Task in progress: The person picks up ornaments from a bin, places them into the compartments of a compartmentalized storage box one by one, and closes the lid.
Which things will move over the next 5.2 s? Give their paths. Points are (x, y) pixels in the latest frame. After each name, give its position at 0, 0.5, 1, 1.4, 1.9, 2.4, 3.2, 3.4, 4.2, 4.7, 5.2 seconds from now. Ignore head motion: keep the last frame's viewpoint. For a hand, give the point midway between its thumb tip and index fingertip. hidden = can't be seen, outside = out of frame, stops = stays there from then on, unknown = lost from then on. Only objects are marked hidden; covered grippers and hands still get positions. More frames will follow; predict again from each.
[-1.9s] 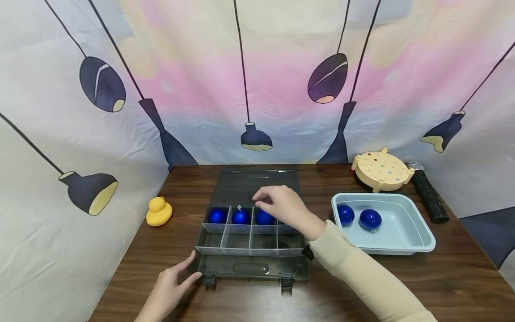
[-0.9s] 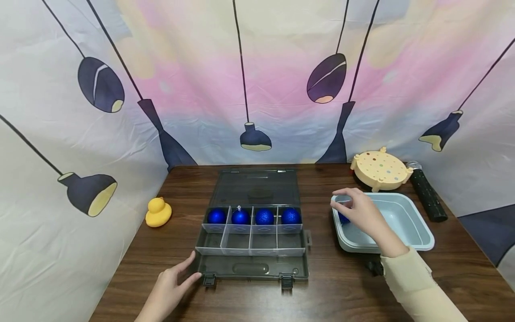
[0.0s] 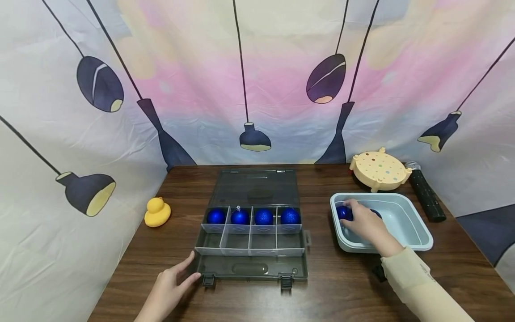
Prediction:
shiny blue ball ornament: (344, 214) (347, 212) (339, 203) (302, 221) (289, 231) (288, 236) (291, 239) stops
right hand: (337, 213) (340, 210) (331, 204) (296, 220) (281, 232) (279, 236) (309, 229) (318, 226) (365, 221) (364, 218) (363, 217)

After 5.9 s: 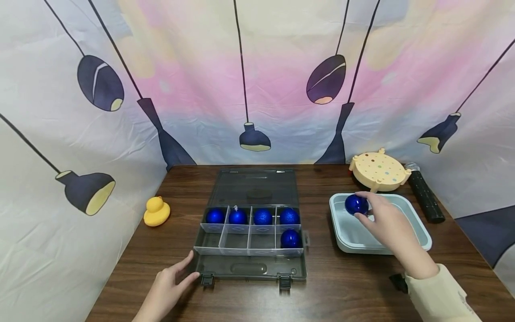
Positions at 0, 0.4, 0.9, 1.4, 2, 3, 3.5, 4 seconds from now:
shiny blue ball ornament: (356, 205) (321, 212) (289, 224) (265, 227) (261, 235) (264, 240) stops
right hand: (351, 205) (316, 213) (280, 225) (256, 230) (249, 235) (267, 220) (290, 205) (292, 207)

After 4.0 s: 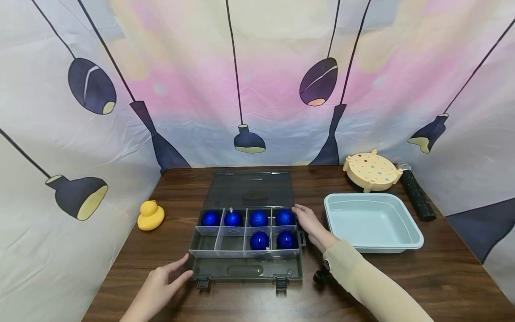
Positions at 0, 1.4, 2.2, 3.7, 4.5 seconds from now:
translucent gray storage box lid: (250, 190) (249, 190) (248, 177) (242, 209) (243, 232)
left hand: (183, 264) (194, 209) (196, 206) (192, 209) (173, 238)
right hand: (287, 208) (287, 208) (287, 204) (286, 204) (299, 243)

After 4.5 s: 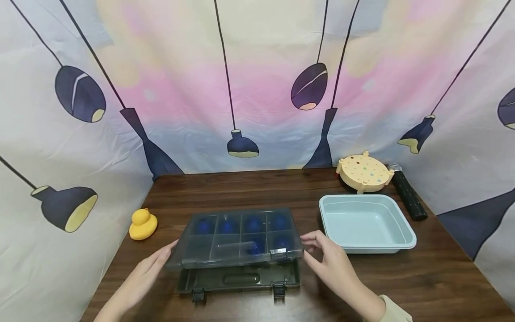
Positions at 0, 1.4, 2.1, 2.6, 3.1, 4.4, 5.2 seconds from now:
translucent gray storage box lid: (238, 238) (239, 249) stops
left hand: (166, 246) (178, 274) (186, 274) (187, 275) (192, 286) (189, 280) (191, 277)
right hand: (294, 247) (282, 280) (279, 281) (279, 282) (277, 292) (276, 284) (276, 282)

